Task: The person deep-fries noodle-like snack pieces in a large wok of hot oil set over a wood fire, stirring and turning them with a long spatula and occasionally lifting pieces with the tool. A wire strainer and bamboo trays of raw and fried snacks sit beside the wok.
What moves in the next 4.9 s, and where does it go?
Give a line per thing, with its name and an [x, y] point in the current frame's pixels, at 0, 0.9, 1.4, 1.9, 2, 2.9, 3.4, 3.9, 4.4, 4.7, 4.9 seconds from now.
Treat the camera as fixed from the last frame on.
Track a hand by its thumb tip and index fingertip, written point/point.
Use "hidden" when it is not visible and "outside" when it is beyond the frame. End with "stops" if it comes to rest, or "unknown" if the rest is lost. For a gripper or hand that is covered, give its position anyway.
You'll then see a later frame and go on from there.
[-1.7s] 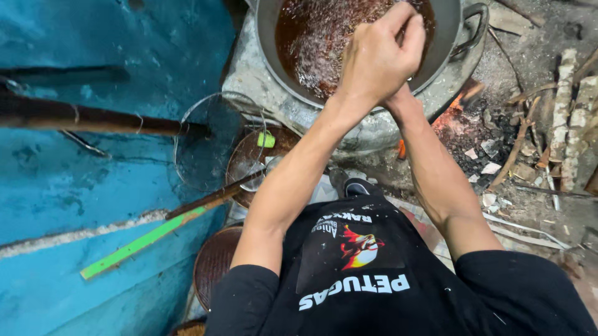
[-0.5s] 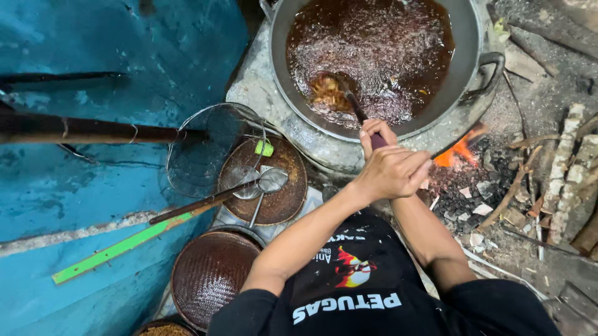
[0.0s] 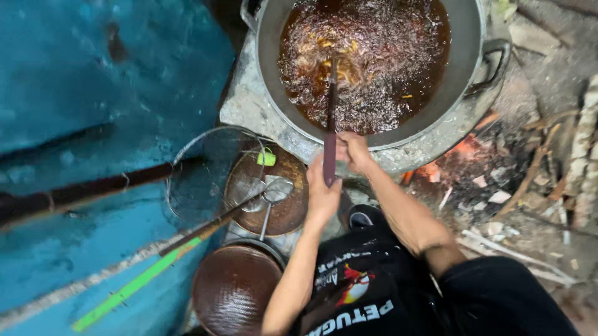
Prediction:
long metal spatula with purple handle: [332, 117] [335, 122] [304, 111] [316, 115] [320, 118] [358, 141] [370, 162] [358, 185] [340, 208] [326, 243] [317, 248]
left hand: [337, 179]/[328, 158] [325, 231]/[313, 203] [318, 219]/[301, 191] [325, 222]/[309, 193] [324, 225]/[309, 195] [339, 234]/[332, 201] [340, 254]/[336, 216] [314, 271]/[316, 234] [265, 293]/[260, 273] outside outside
right hand: [337, 129]/[331, 134] [318, 148]/[321, 155] [292, 147]/[297, 155] [304, 156]/[309, 159] [307, 160]/[312, 162] [337, 171]/[337, 173] [345, 183]/[345, 187] [330, 200]/[329, 202] [307, 215]/[308, 223] [290, 234]/[288, 243] [279, 240]/[275, 245]

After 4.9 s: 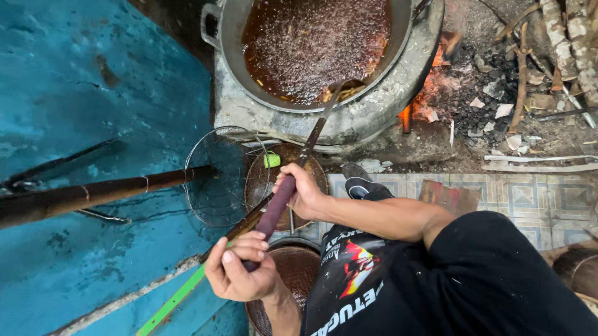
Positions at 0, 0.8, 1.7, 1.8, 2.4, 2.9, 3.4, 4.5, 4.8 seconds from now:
long metal spatula with purple handle: [312, 140] [314, 82] [325, 38] [325, 33] [328, 46] [308, 60] [292, 88] [270, 161] [270, 169]
left hand: [230, 252]/[225, 238] [309, 128]/[311, 120] [352, 96]/[346, 82] [350, 92]/[344, 79] [341, 112]/[347, 116] [330, 129]/[331, 136] [321, 158]/[321, 164] [275, 259]/[273, 241] [243, 295]/[248, 278]
right hand: [286, 166]/[285, 174] [304, 108]/[304, 114] [322, 65]/[322, 70] [324, 63]/[324, 69] [327, 79]/[328, 91] [311, 89]/[311, 101] [299, 112]/[299, 126] [270, 182]/[272, 196] [263, 202]/[264, 216]

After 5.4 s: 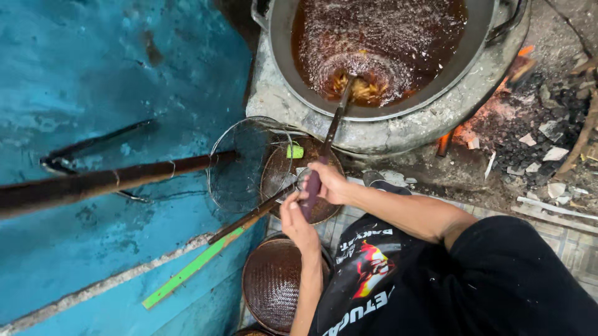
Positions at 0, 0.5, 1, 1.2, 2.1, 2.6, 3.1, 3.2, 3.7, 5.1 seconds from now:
long metal spatula with purple handle: [332, 133] [351, 91] [373, 59] [387, 55] [384, 109] [366, 75] [347, 70] [343, 72] [334, 108] [323, 166]
left hand: [292, 204]/[298, 195] [336, 155]/[343, 148] [377, 120]/[370, 109] [389, 121]/[383, 109] [357, 183]/[355, 169] [361, 144]/[353, 130] [360, 138]/[350, 128] [358, 142]/[347, 131] [354, 176]/[343, 165] [307, 269]/[317, 254]
right hand: [310, 165]/[308, 172] [336, 122]/[335, 128] [365, 77]/[367, 83] [379, 73]/[385, 84] [360, 137]/[364, 145] [349, 102]/[354, 108] [338, 100]/[344, 104] [334, 103]/[341, 108] [329, 137]/[335, 141] [311, 188]/[316, 195]

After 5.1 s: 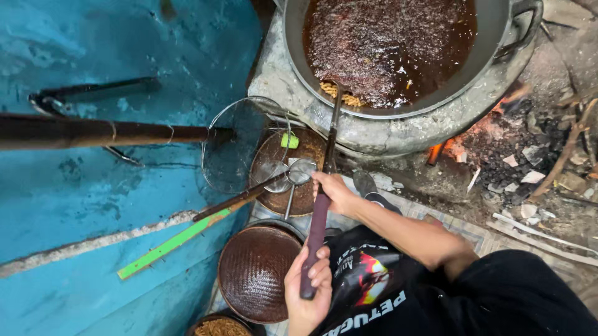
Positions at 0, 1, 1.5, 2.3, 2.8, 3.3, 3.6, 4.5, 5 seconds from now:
long metal spatula with purple handle: [330, 151] [364, 65] [395, 57] [397, 84] [379, 86] [355, 112] [341, 124] [329, 156] [330, 171]
left hand: [304, 250]/[316, 237] [359, 122]/[373, 130] [385, 121]/[392, 127] [387, 147]/[381, 138] [379, 156]/[372, 151] [364, 189]/[357, 183] [351, 202]/[342, 193] [333, 253]/[317, 229] [327, 279]/[314, 251]
right hand: [312, 173]/[316, 181] [350, 80]/[355, 84] [382, 76]/[385, 84] [391, 97]/[385, 114] [366, 117]/[371, 126] [344, 144]/[348, 149] [330, 153]/[334, 155] [316, 176]/[321, 182] [317, 191]/[321, 198]

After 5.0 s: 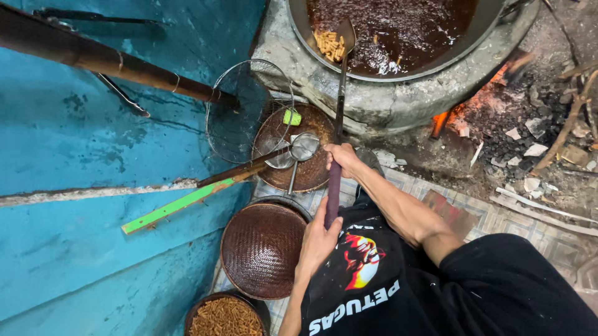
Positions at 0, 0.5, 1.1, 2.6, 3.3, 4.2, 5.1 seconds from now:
long metal spatula with purple handle: [339, 117] [344, 117] [347, 99] outside outside outside outside
left hand: [339, 218]/[325, 194] [340, 221]/[331, 198] [315, 223]/[326, 205] [368, 20]/[369, 7] outside outside unknown
right hand: [324, 145]/[329, 152] [328, 147]/[331, 153] [325, 138]/[326, 144] [351, 32]/[355, 11] outside outside outside

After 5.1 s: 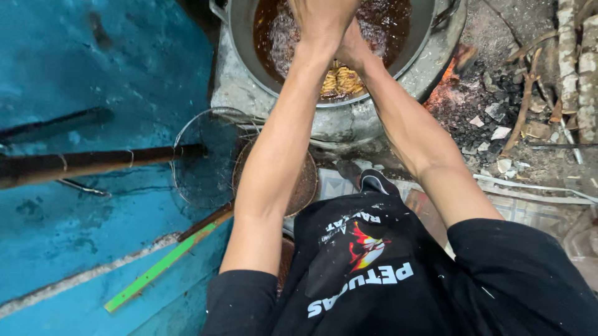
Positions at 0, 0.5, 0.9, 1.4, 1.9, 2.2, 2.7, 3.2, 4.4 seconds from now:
long metal spatula with purple handle: outside [340, 9] [350, 7] [336, 59] [319, 43] [314, 28] [329, 1] [342, 25] [326, 124]
right hand: [307, 35]/[315, 2] [314, 59]/[319, 32] [315, 61]/[305, 47] [316, 56]/[312, 57] [312, 71]/[321, 71] [307, 61]/[314, 55] [320, 39]/[324, 29] [332, 65]/[336, 52] [298, 147]/[301, 128]

